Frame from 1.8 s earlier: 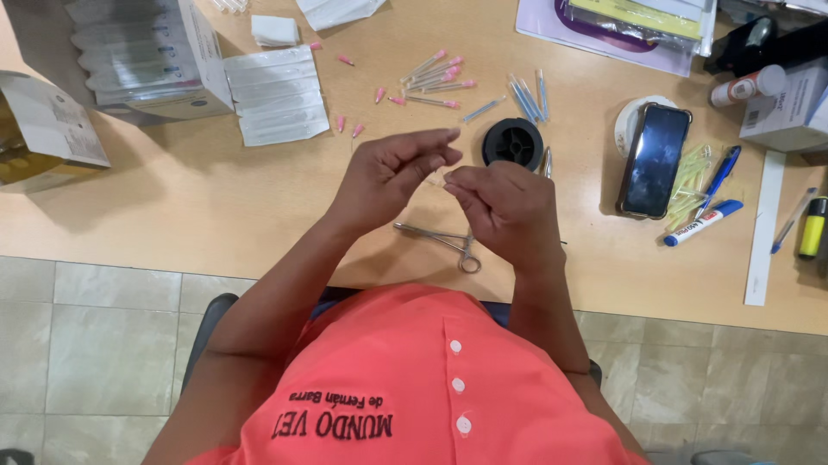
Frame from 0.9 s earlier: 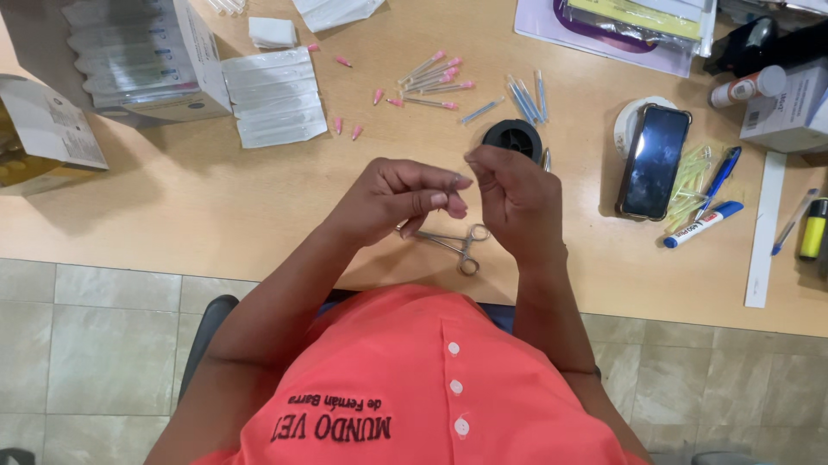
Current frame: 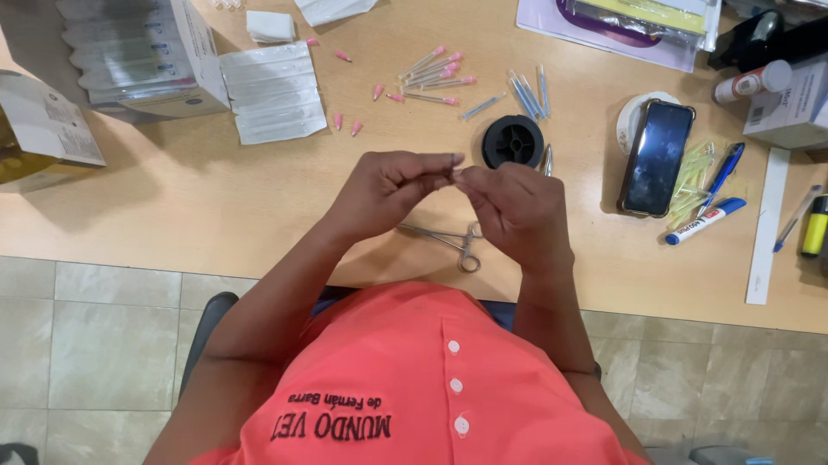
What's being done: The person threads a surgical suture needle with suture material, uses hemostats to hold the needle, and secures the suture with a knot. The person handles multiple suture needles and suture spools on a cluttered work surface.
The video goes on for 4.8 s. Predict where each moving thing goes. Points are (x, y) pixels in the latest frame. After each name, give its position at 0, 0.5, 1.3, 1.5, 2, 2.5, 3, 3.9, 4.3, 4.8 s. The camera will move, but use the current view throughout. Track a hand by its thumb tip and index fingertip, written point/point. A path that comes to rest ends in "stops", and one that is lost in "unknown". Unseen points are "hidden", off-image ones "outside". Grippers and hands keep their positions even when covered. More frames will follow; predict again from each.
blue suture thread with needle: (453, 165) (438, 150) (456, 163) (463, 190) (452, 147) (438, 144) (449, 180) (442, 191) (452, 184) (455, 179)
left hand: (445, 181)/(457, 165) (438, 161)/(446, 133) (445, 177)/(461, 161) (449, 207)/(467, 191) (445, 166)/(454, 144) (444, 161)/(447, 132) (446, 199)/(454, 184) (441, 202)/(451, 164) (440, 189)/(453, 169) (442, 179)/(444, 162)
right hand: (464, 177)/(461, 176) (450, 186)/(452, 186) (463, 178)/(463, 184) (477, 158)/(474, 157) (465, 163)/(462, 168) (440, 202)/(447, 195) (450, 195)/(459, 152) (446, 193)/(444, 184) (462, 174)/(460, 169) (467, 171)/(466, 164)

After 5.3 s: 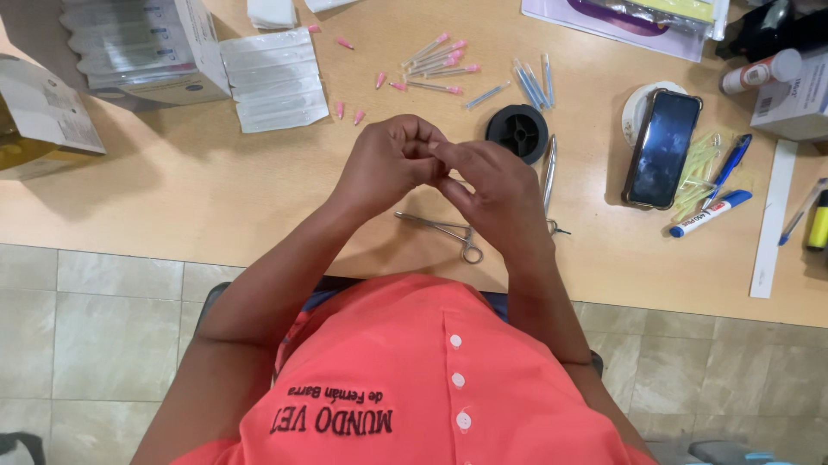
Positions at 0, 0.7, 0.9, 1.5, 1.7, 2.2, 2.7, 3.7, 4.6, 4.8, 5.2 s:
blue suture thread with needle: (437, 155) (443, 171) (450, 175) (476, 171) (478, 180) (476, 188) (474, 193) (472, 213) (472, 208) (472, 210) (478, 195)
clear needle cap: hidden (429, 162) (428, 160) (442, 168) (445, 175) (454, 182) (458, 188) (462, 208) (462, 204) (463, 206) (461, 191)
left hand: (444, 165)/(446, 150) (430, 170)/(431, 153) (429, 175)/(434, 153) (435, 166)/(433, 160) (436, 173)/(438, 170) (444, 179)/(445, 175) (450, 183)/(451, 183) (471, 212)/(478, 209) (468, 206)/(473, 190) (464, 210)/(468, 197) (461, 192)/(470, 185)
right hand: (435, 170)/(436, 155) (447, 166)/(442, 172) (452, 170)/(446, 176) (490, 172)/(485, 173) (493, 178)/(488, 183) (492, 183)/(486, 192) (486, 190)/(482, 196) (478, 211)/(478, 219) (477, 208)/(477, 201) (473, 212)/(475, 200) (464, 222)/(496, 168)

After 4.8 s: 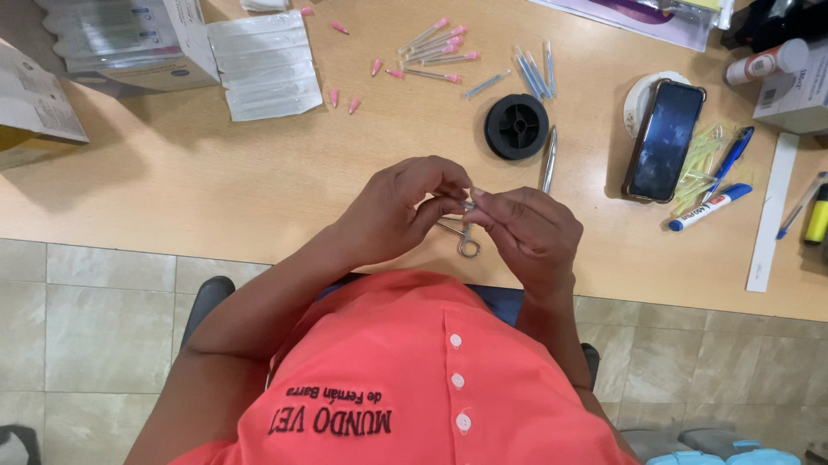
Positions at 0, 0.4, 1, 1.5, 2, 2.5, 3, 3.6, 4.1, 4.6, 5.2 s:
blue suture thread with needle: (470, 204) (475, 189) (469, 187) (464, 194) (459, 197) (461, 200) (462, 197) (465, 190) (468, 184) (466, 163) (529, 72)
clear needle cap: (461, 200) (458, 185) (446, 183) (453, 193) (454, 194) (455, 195) (455, 196) (457, 189) (460, 179) (460, 157) (525, 65)
left hand: (461, 205)/(465, 190) (458, 186)/(467, 178) (455, 188)/(457, 185) (456, 194)/(461, 190) (451, 199)/(453, 200) (448, 205)/(450, 205) (453, 198)/(463, 191) (453, 194)/(458, 163) (462, 189)/(463, 160) (459, 169)/(459, 146) (425, 98)/(430, 82)
right hand: (470, 207)/(473, 194) (461, 217)/(495, 160) (465, 203)/(480, 167) (459, 195)/(462, 182) (459, 205)/(466, 183) (459, 206)/(466, 192) (466, 201)/(472, 198) (465, 198)/(475, 182) (468, 183)/(476, 183) (470, 164)/(476, 164) (535, 80)/(544, 78)

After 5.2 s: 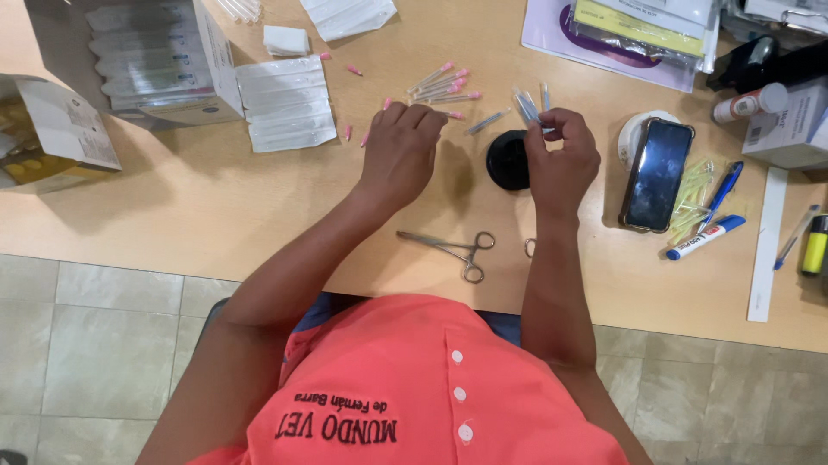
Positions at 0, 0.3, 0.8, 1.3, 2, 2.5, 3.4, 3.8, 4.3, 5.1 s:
pink-hubbed needle: (452, 115) (457, 129) (467, 153) (471, 171) (462, 184) (448, 199) stops
clear needle cap: (433, 111) (438, 123) (448, 147) (461, 179) (431, 164) (428, 126) stops
black spool of nylon thread: (511, 159) (511, 159) (511, 159) (511, 159) (511, 159) (522, 160) (556, 165) (549, 165) (543, 214) (494, 257)
left hand: (434, 136)/(439, 122) (446, 127)/(442, 125) (457, 158)/(460, 159) (446, 178)/(462, 176) (414, 171)/(416, 146) (419, 168)/(420, 158) (484, 191)/(488, 194) (504, 215)/(493, 111) (509, 220)/(515, 196) (291, 30)/(316, 39)
right hand: (536, 123)/(544, 121) (524, 127)/(533, 124) (467, 156)/(472, 151) (477, 165)/(476, 166) (478, 190)/(475, 183) (496, 183)/(520, 166) (607, 169)/(575, 144) (606, 159)/(552, 145) (565, 178)/(530, 164) (485, 239)/(467, 223)

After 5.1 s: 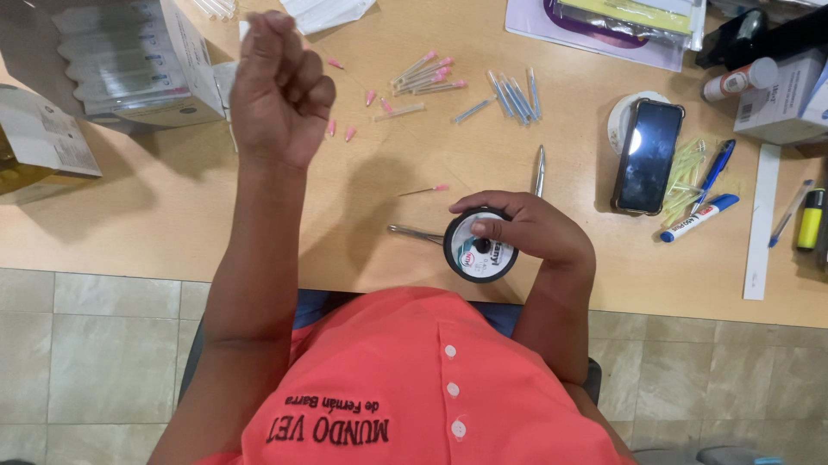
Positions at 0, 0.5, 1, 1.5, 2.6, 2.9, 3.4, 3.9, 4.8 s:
black spool of nylon thread: (481, 244) (471, 247) (471, 235) (492, 230) (493, 188) (489, 175) (499, 167) stops
steel scissors: (540, 172) (540, 172) (540, 172) (540, 172) (540, 172) (540, 172) (540, 172) (540, 190) (488, 221)
left hand: (254, 16)/(282, 26) (465, 237)/(468, 163) (431, 158)/(437, 157) (347, 91)/(360, 102) (462, 168)/(466, 159) (449, 153)/(451, 150) (455, 154)/(453, 151) (447, 149)/(446, 144) (448, 143)/(447, 137)
right hand: (473, 227)/(455, 211) (457, 212)/(443, 213) (460, 209)/(450, 198) (492, 195)/(489, 203) (477, 159)/(481, 156) (463, 149)/(473, 146) (537, 201)/(554, 190) (529, 237)/(560, 218) (482, 224)/(470, 235)

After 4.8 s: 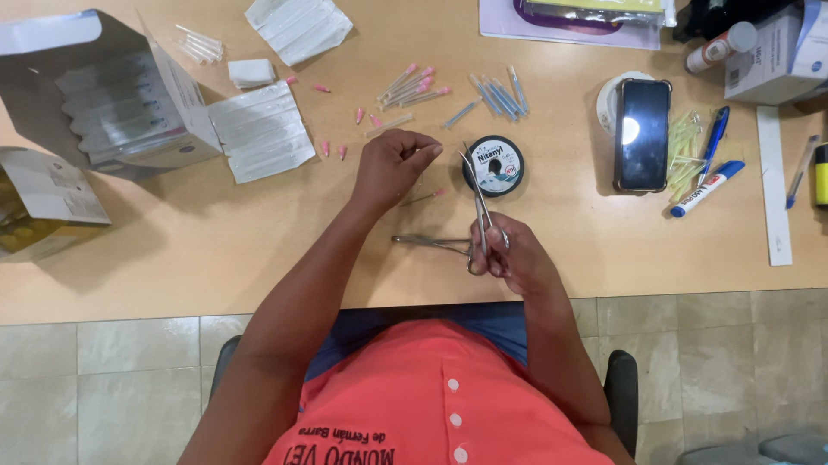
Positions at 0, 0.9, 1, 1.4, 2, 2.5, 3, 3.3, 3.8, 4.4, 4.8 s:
pink-hubbed needle: (428, 196) (428, 196) (428, 196) (428, 196) (467, 145) (441, 139) (445, 152) (423, 138) (416, 146) (431, 156) (442, 164)
steel scissors: (480, 205) (535, 182) (534, 181) (521, 149) stops
thin strand of suture thread: (433, 146) (402, 152) (402, 153) (426, 143) (448, 154) (439, 155) (443, 166) (447, 157) (458, 159) (455, 156) (454, 169)
left hand: (438, 148)/(436, 143) (371, 106)/(373, 104) (385, 114)/(389, 116) (431, 137)/(431, 133) (449, 158)/(448, 147) (445, 157)/(453, 154) (449, 164)/(451, 168) (426, 140)/(432, 140) (420, 146)/(425, 144) (439, 159)/(443, 154) (446, 169)/(447, 162)
right hand: (483, 223)/(472, 237) (539, 215)/(540, 213) (550, 214)/(542, 216) (432, 195)/(436, 196) (474, 173)/(490, 173) (457, 167)/(470, 169) (456, 167)/(458, 165) (508, 160)/(503, 156) (534, 156)/(530, 153) (480, 169)/(473, 169) (462, 167)/(459, 170)

